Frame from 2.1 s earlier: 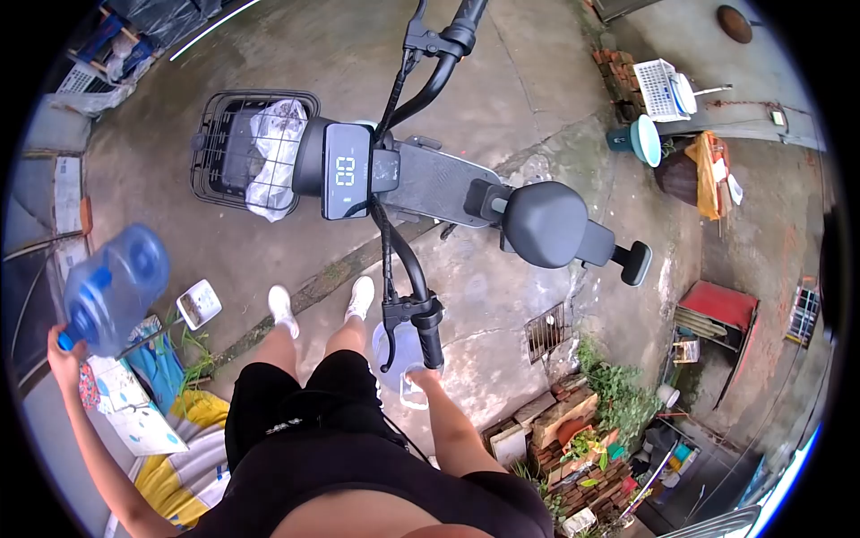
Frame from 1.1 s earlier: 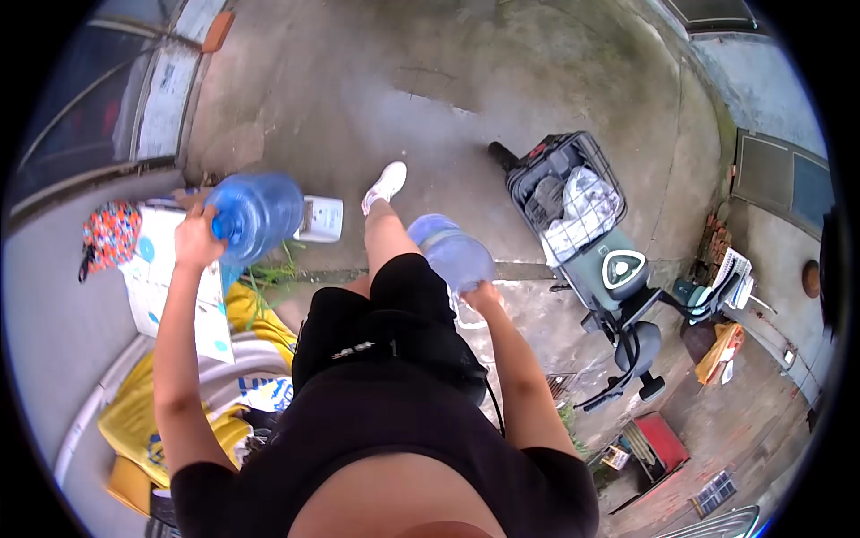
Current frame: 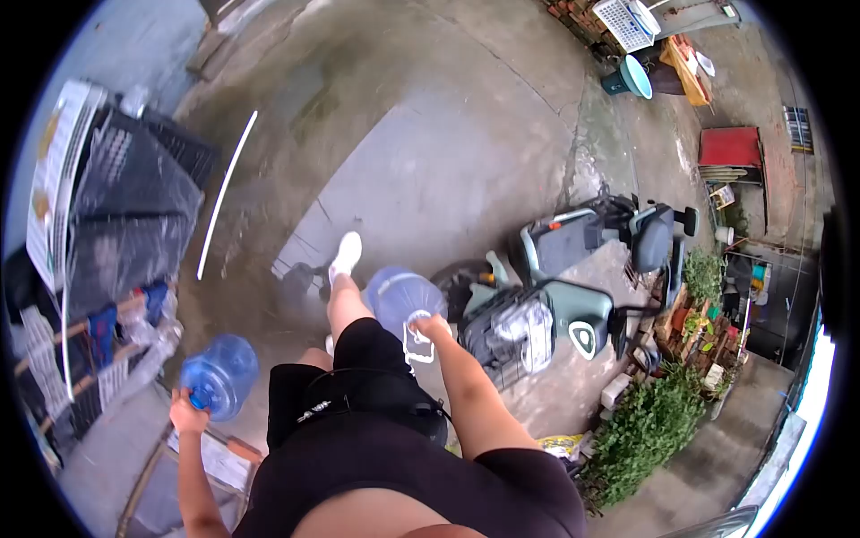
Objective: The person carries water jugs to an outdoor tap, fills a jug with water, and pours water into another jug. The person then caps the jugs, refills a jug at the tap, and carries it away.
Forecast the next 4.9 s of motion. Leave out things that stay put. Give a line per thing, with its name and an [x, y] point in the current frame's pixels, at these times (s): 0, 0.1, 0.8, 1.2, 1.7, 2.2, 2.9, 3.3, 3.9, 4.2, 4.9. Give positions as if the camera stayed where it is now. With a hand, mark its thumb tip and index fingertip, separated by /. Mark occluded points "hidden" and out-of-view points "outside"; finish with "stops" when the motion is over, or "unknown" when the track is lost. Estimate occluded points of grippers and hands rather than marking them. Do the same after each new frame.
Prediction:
blue water jug with side handle: [220, 375] [202, 328] [362, 1] outside outside outside outside outside outside outside [667, 2]
pale purple water jug with white handle: [403, 301] [409, 288] [485, 155] [517, 66] [516, 39] [530, 14] [544, 22] stops
blue jug cap: [198, 399] [175, 358] outside outside outside outside outside outside outside outside [671, 3]
left hand: [205, 413]/[190, 395] [186, 369]/[170, 350] outside outside outside outside outside outside outside outside [681, 2]/[682, 2]
right hand: [411, 327]/[429, 325] [418, 307]/[435, 307] [506, 132]/[514, 154] [536, 44]/[543, 60] [530, 23]/[531, 34] outside outside outside outside [673, 1]/[676, 4] [672, 4]/[672, 6]

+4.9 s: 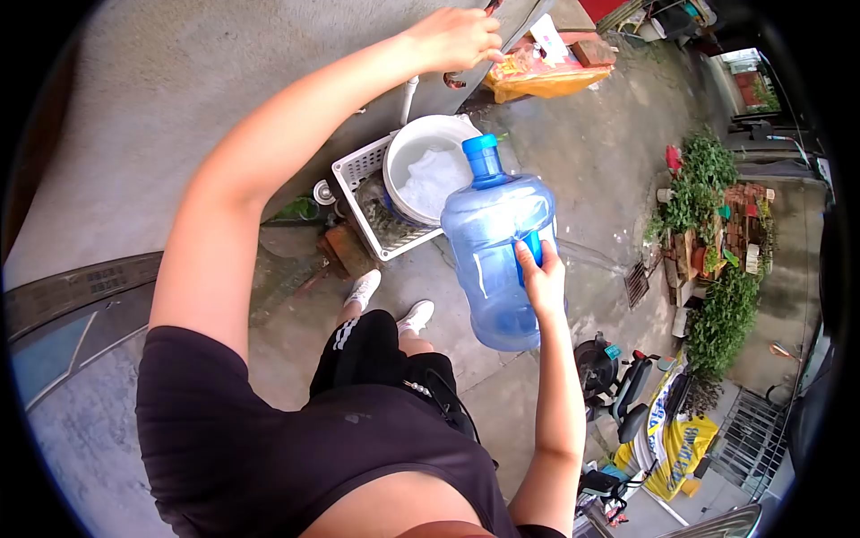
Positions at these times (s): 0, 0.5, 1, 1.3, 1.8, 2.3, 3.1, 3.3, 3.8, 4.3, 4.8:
blue water jug with side handle: [500, 253] [503, 247] [493, 207] [482, 180] [489, 198] [480, 200] [510, 193] [519, 206] [578, 292] [552, 387] [561, 440]
blue jug cap: [480, 144] [486, 133] [452, 100] [433, 75] [451, 94] [451, 94] [441, 107] [456, 112] [515, 231] [533, 311] [514, 363]
black tap lever: hidden [478, 43] [478, 43] [478, 43] [478, 43] [478, 43] [496, 41] [482, 46] [475, 48] [467, 51] [467, 51]
left hand: [491, 64]/[486, 49] [451, 75]/[458, 78] [407, 95]/[403, 97] [385, 95]/[383, 93] [450, 90]/[452, 87] [444, 85]/[454, 88] [508, 41]/[473, 21] [504, 57]/[467, 18] [492, 77]/[471, 56] [528, 327]/[556, 305] [542, 366]/[514, 353]
right hand: [520, 244]/[527, 258] [525, 226]/[539, 247] [500, 183]/[520, 203] [485, 155]/[508, 175] [492, 181]/[514, 199] [497, 170]/[514, 190] [490, 187]/[512, 196] [507, 208]/[528, 217] [541, 286]/[554, 286] [550, 404]/[560, 415] [532, 456]/[542, 458]

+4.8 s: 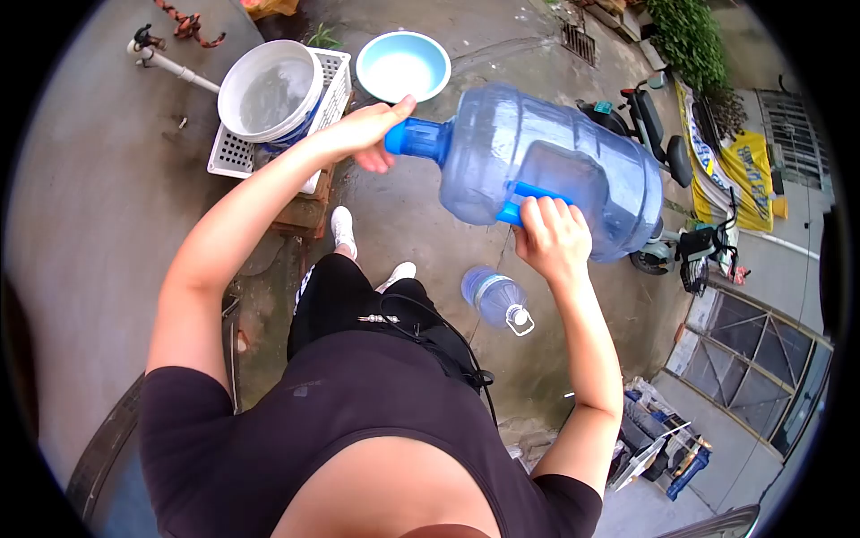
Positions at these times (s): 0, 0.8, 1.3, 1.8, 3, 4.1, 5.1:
blue water jug with side handle: [540, 169] [477, 75] [339, 10] [281, 9] [270, 16] [220, 91] [227, 96]
blue jug cap: [396, 137] [308, 91] [237, 86] [208, 96] [166, 95] hidden hidden
left hand: [414, 109]/[399, 132] [306, 73]/[317, 76] [231, 64]/[244, 88] [193, 79]/[218, 76] [161, 75]/[169, 80] [150, 17]/[149, 20] [130, 46]/[127, 44]
right hand: [523, 216]/[533, 207] [473, 135]/[473, 125] [359, 64]/[346, 40] [300, 39]/[288, 34] [275, 41]/[280, 27] [226, 84]/[247, 81] [240, 80]/[247, 84]

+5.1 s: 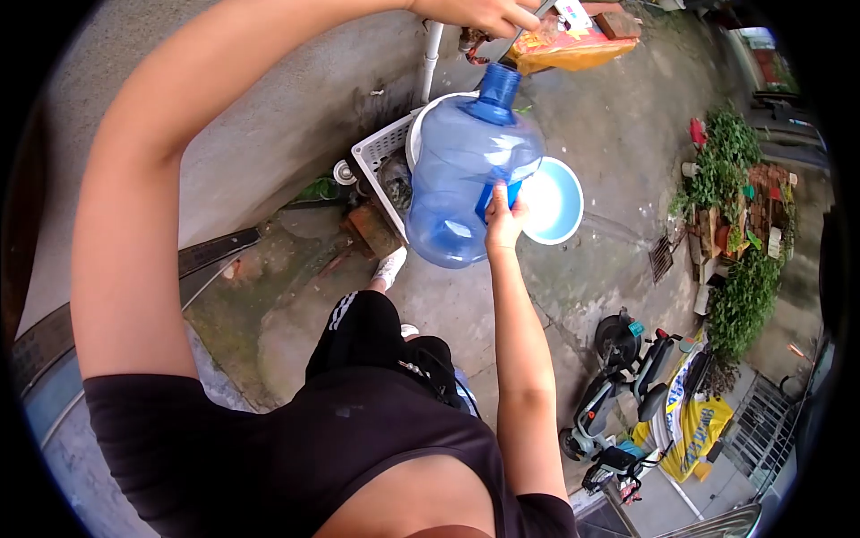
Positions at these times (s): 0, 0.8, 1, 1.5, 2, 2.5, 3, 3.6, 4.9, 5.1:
blue water jug with side handle: [470, 175] [581, 213] [602, 193] [608, 153] [622, 163] [674, 295] [610, 443] [518, 494] [486, 419] [477, 411]
blue jug cap: hidden [388, 149] [421, 159] [477, 146] [469, 130] [428, 160] [370, 224] [394, 337] [465, 379] [461, 390]
left hand: [488, 30]/[488, 22] [396, 131]/[401, 132] [427, 139]/[427, 139] [484, 125]/[483, 128] [480, 142]/[464, 118] [421, 168]/[434, 148] [371, 232]/[380, 210] [389, 342]/[404, 328] [461, 380]/[470, 377] [459, 390]/[466, 386]
right hand: [496, 182]/[495, 188] [565, 214]/[584, 218] [571, 201]/[589, 198] [559, 170]/[573, 163] [583, 178]/[582, 173] [645, 270]/[646, 270] [601, 421]/[600, 421] [517, 479]/[518, 479] [473, 428]/[473, 430] [463, 419]/[464, 420]

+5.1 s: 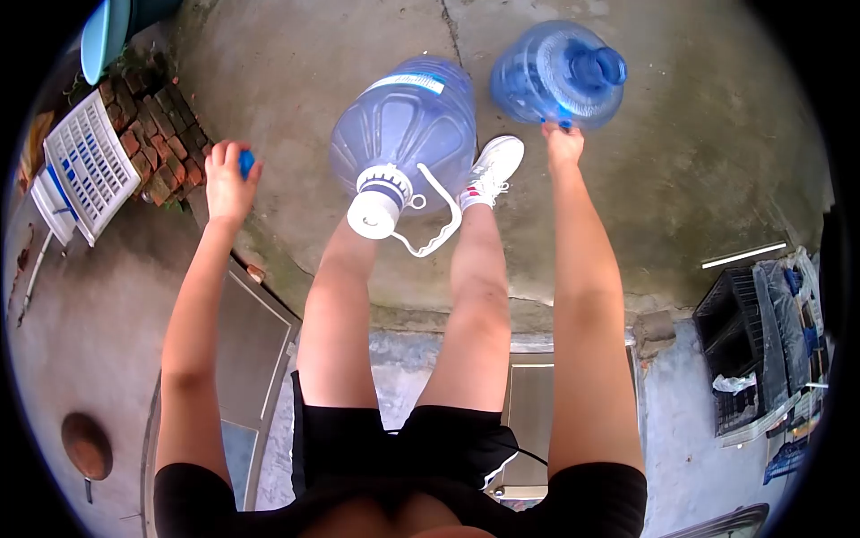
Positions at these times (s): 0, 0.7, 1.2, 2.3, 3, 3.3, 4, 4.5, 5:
blue water jug with side handle: [558, 75] [538, 94] stops
pale purple water jug with white handle: [403, 139] [403, 139] [403, 139] [403, 139] [403, 139] [403, 139] [404, 136] [408, 138] [437, 141]
blue jug cap: [246, 163] [246, 179] [254, 211] [238, 215] [253, 225] [257, 223] [273, 211] [300, 168] [339, 99]
white jug cap: [372, 215] [372, 215] [373, 210] [367, 203] [347, 241] [403, 277] hidden hidden hidden
left hand: [253, 164]/[243, 146] [257, 180]/[243, 161] [265, 214]/[252, 195] [247, 219]/[233, 198] [264, 230]/[249, 209] [261, 224]/[255, 211] [282, 210]/[278, 204] [294, 159]/[314, 159] [328, 93]/[348, 94]
right hand: [547, 122]/[555, 121] [465, 184]/[483, 186] [356, 225]/[388, 210] [370, 241]/[364, 218] [361, 268]/[338, 249] [397, 290]/[404, 262] [350, 213]/[433, 185] [379, 198]/[447, 180] [443, 201]/[509, 184]

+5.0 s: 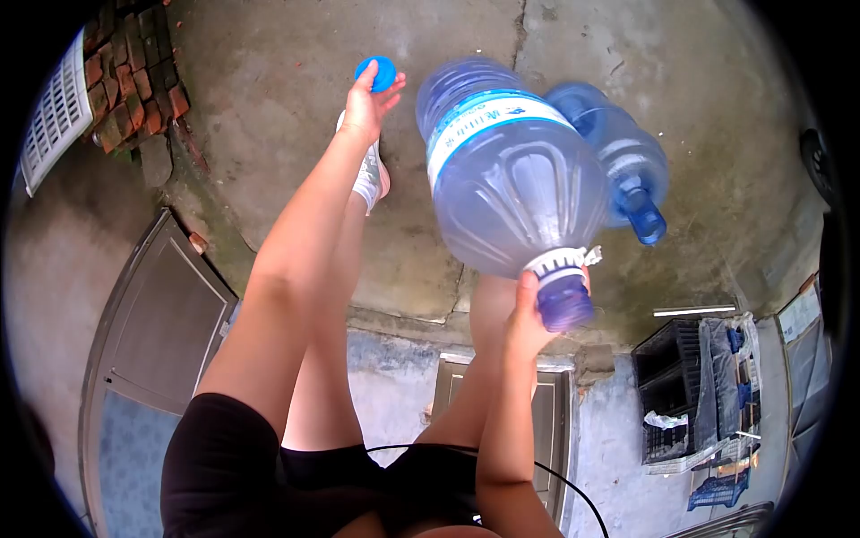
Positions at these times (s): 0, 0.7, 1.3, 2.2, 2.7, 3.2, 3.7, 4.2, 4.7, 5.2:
pale purple water jug with white handle: [511, 182] [477, 171] [516, 253] [461, 164] [486, 189] [494, 172] [517, 162] [489, 179] [484, 175] [491, 164]
blue jug cap: [376, 74] [316, 212] [485, 415] [452, 321] [510, 344] [521, 315] [513, 305] [548, 291] [561, 307] [582, 287]
white jug cap: hidden hidden [500, 427] [465, 322] [521, 334] [546, 310] [543, 316] [566, 297] [574, 310] [591, 291]
left hand: [368, 62]/[389, 71] [315, 202]/[334, 192] [501, 437]/[521, 371] [367, 103]/[375, 108] [411, 102]/[432, 106] [420, 106]/[443, 111] [429, 98]/[457, 106] [328, 127]/[352, 129] [299, 123]/[320, 120] [297, 111]/[317, 110]
right hand: [523, 273]/[583, 264] [431, 266]/[511, 244] [545, 395]/[521, 322] [439, 318]/[442, 288] [485, 336]/[507, 313] [501, 315]/[532, 291] [505, 312]/[531, 284] [539, 284]/[565, 283] [550, 297]/[575, 298] [568, 278]/[594, 282]

